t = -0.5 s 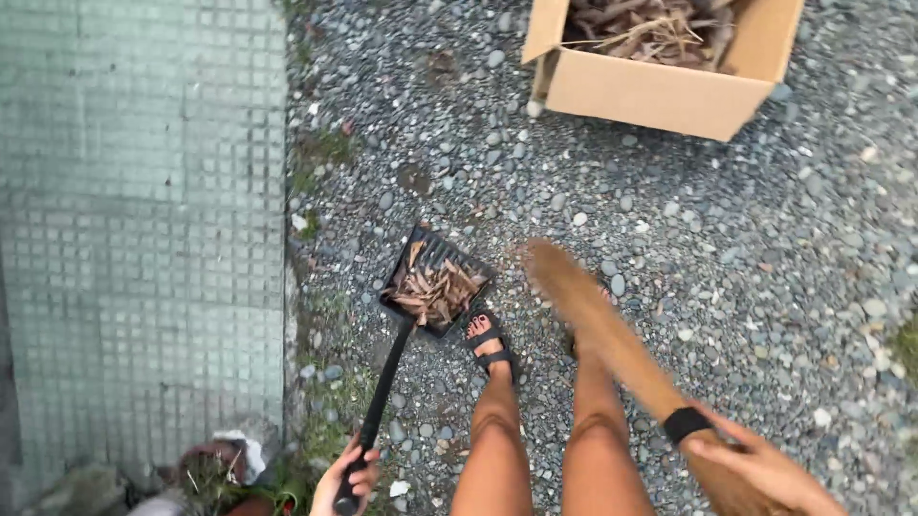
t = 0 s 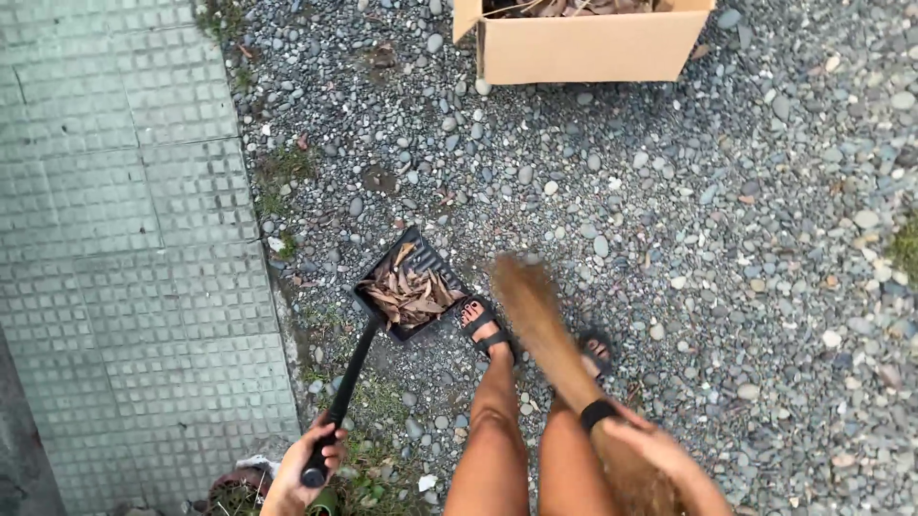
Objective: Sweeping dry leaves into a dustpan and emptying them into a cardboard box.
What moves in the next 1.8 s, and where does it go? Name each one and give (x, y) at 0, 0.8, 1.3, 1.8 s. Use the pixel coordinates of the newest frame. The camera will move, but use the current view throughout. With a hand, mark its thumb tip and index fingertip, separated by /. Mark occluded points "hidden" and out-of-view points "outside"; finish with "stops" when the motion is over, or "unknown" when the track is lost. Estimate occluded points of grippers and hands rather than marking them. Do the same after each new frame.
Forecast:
black long-handled dustpan: (393, 305) (415, 257) outside outside
brown stick broom: (567, 373) hidden hidden (555, 390)
small pile of dry brown leaves: (410, 294) (437, 235) outside outside
left hand: (329, 427)/(333, 410) (284, 461)/(312, 417) (313, 216)/(310, 159) (358, 89)/(349, 7)

